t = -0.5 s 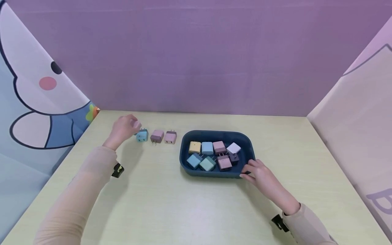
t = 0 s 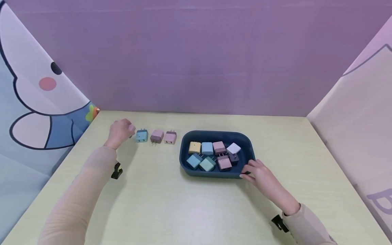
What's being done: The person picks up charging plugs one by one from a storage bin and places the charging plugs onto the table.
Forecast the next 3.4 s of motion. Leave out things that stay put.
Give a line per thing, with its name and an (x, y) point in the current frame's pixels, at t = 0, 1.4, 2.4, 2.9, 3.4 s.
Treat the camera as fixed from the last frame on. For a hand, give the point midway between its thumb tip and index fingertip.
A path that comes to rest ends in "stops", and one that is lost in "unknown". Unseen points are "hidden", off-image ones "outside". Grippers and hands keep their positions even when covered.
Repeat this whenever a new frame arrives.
pink charging plug: (131, 129) (130, 134) (131, 136) (130, 138) (129, 141)
left hand: (129, 126) (128, 132) (129, 133) (131, 131) (142, 128)

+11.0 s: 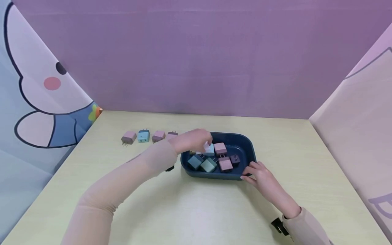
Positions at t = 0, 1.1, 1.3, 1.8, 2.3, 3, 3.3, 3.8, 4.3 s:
white charging plug: (206, 146) (184, 142) (180, 142) (177, 144) (174, 148) (170, 153) stops
left hand: (207, 149) (185, 143) (181, 144) (176, 146) (175, 148) (173, 152) (173, 152) (175, 151) (180, 143)

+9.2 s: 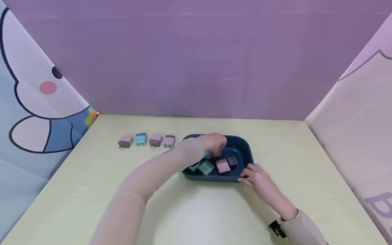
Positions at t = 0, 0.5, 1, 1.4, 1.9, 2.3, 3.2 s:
pink charging plug: (217, 152) (214, 154) (211, 154) (208, 153) (202, 151) (194, 149) hidden
left hand: (216, 153) (213, 153) (211, 154) (208, 155) (201, 154) (194, 152) unknown

